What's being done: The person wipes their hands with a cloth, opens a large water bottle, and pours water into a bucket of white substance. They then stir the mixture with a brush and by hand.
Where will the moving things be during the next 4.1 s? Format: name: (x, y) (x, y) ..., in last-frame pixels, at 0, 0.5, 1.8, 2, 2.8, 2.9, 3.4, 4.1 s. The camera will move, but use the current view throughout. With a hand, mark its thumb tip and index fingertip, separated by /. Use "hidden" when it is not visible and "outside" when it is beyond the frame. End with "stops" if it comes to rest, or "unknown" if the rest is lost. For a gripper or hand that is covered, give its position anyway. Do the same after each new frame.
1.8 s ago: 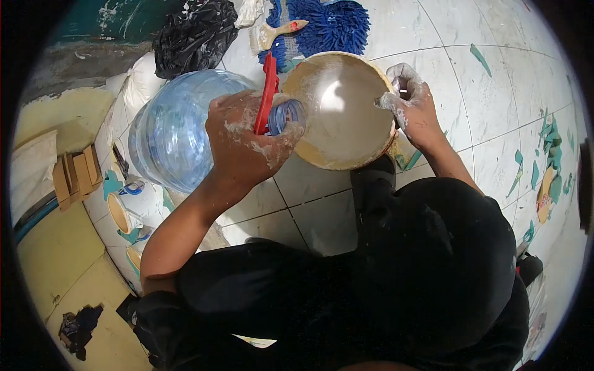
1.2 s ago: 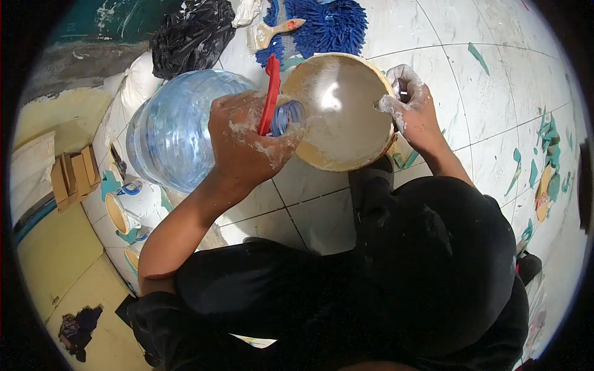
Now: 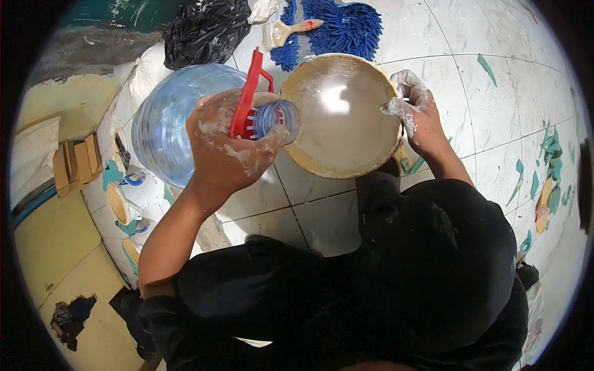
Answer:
large clear blue water bottle with red handle: (190, 119) (159, 137) (129, 144) (131, 143) (126, 142) (126, 141) (129, 143) (122, 141)
bucket of white mixture: (342, 116) (315, 121) (278, 110) (275, 110) (273, 111) stops
left hand: (283, 130)/(272, 104) (184, 156)/(178, 117) (55, 178)/(56, 157) (54, 179)/(54, 160) (51, 173)/(51, 158) (50, 172)/(51, 157) stops
right hand: (386, 105)/(392, 94) (357, 105)/(362, 93) (307, 97)/(315, 89) (304, 97)/(312, 89) (298, 95)/(307, 89) (297, 96)/(306, 90) (333, 76)/(336, 78) (358, 119)/(359, 94)

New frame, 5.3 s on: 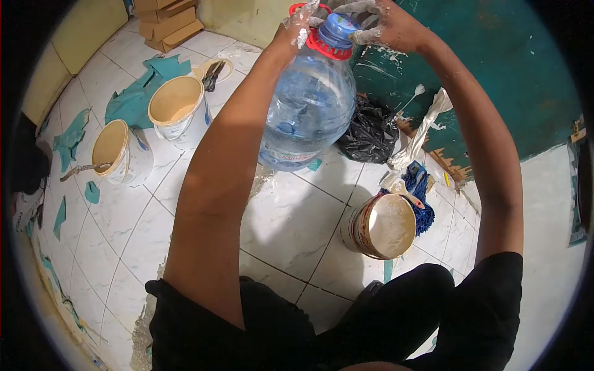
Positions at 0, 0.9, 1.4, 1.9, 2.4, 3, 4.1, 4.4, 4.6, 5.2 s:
blue bottle cap: (341, 25) (334, 27) (333, 28) (326, 31) (329, 30) (327, 34) (334, 35) stops
left hand: (307, 5)/(313, 8) (308, 18)/(311, 3) (312, 13)/(313, 1) outside/(316, 0) (296, 2)/outside (294, 2)/outside (294, 0)/outside outside/(313, 2) outside/(313, 9) outside/(321, 11)
right hand: (356, 38)/(341, 12) (343, 38)/(333, 21) (324, 20)/(332, 18) outside/(329, 17) (330, 1)/(327, 15) (327, 2)/(324, 7) (332, 5)/(317, 6) outside/(320, 8) (342, 2)/(331, 7) (335, 10)/(333, 2)

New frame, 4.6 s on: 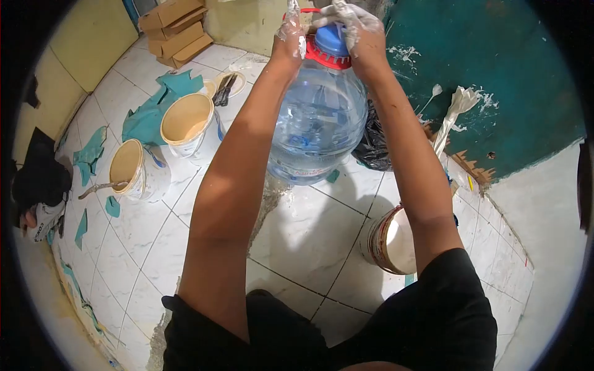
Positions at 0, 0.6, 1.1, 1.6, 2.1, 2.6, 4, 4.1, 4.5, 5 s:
left hand: (288, 6)/(309, 15) (292, 4)/(317, 16) (292, 6)/(317, 18) (290, 10)/(301, 15) (292, 6)/(320, 25) (293, 7)/(305, 12) (294, 22)/(292, 13) unknown
right hand: (333, 4)/(323, 11) (326, 14)/(324, 5) (323, 16)/(321, 12) (323, 4)/(315, 18) outside/(362, 13) outside (482, 10)/(482, 27) unknown

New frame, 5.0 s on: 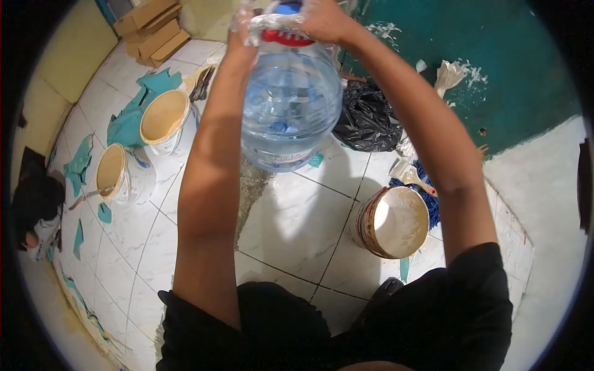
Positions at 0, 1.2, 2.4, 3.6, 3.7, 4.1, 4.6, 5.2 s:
large clear blue water bottle with red handle: (291, 104) (292, 101) (290, 118) stops
blue bottle cap: (289, 8) (281, 20) (296, 18) (296, 18) (296, 18) hidden hidden hidden
wooden-handled paintbrush: (411, 176) (411, 176) (411, 176) (440, 170) (449, 174) (428, 207) (403, 220) (382, 226)
left hand: (259, 4)/outside outside (243, 4)/outside (375, 168)/(373, 166) (380, 174)/(381, 166) (380, 188)/(381, 174) (392, 189)/(391, 179) (388, 192)/(392, 186)
right hand: (267, 15)/outside outside (405, 86)/(409, 72) (445, 181)/(440, 188) (457, 183)/(450, 193) (456, 213)/(453, 207) (421, 225)/(420, 218) (393, 236)/(392, 233)

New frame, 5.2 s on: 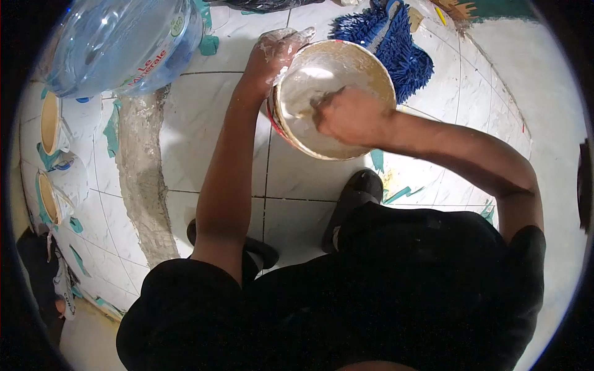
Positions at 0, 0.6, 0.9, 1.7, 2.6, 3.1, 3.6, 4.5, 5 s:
wooden-handled paintbrush: (311, 109) (314, 123) (319, 70) (314, 115) (325, 88) (321, 82) (323, 85) (328, 86) (328, 88)
left hand: (300, 53)/(307, 42) (300, 55)/(302, 44) (298, 45)/(304, 50) (293, 46)/(299, 53) (311, 74)/(304, 45) (307, 47)/(311, 41) (307, 44)/(311, 46) (301, 45)/(304, 56) (307, 44)/(306, 56)
right hand: (333, 120)/(333, 116) (338, 126)/(332, 115) (343, 91)/(342, 85) (338, 128)/(335, 119) (344, 83)/(341, 79) (347, 85)/(345, 82) (347, 91)/(343, 80) (355, 84)/(350, 80) (354, 81)/(352, 79)

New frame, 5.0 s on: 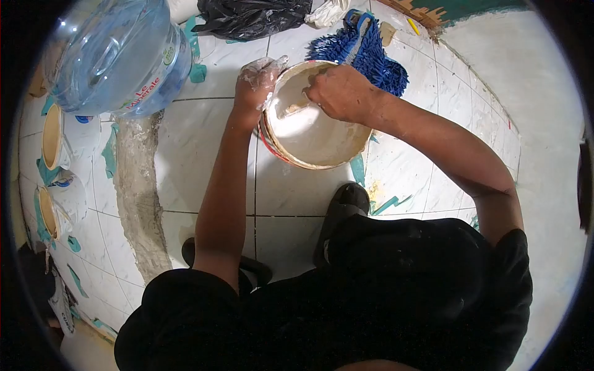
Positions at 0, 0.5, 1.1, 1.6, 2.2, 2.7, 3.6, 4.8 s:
bucket of white mixture: (316, 115) (315, 115) (312, 89) (306, 79) (310, 71) (314, 71) (305, 70) (304, 71)
wooden-handled paintbrush: (299, 105) (295, 113) (292, 70) (304, 96) (294, 86) (305, 60) (290, 60) (296, 72)
left hand: (279, 67)/(280, 79) (282, 75)/(286, 76) (270, 65)/(271, 61) (259, 55)/(260, 57) (255, 52)/(261, 59) (262, 50)/(266, 63) (251, 56)/(259, 60) (248, 58)/(255, 61)
right hand: (325, 97)/(324, 95) (318, 123)/(318, 119) (314, 78)/(316, 78) (319, 87)/(317, 83) (308, 88)/(306, 84) (315, 63)/(317, 60) (304, 62)/(305, 61) (307, 74)/(310, 73)

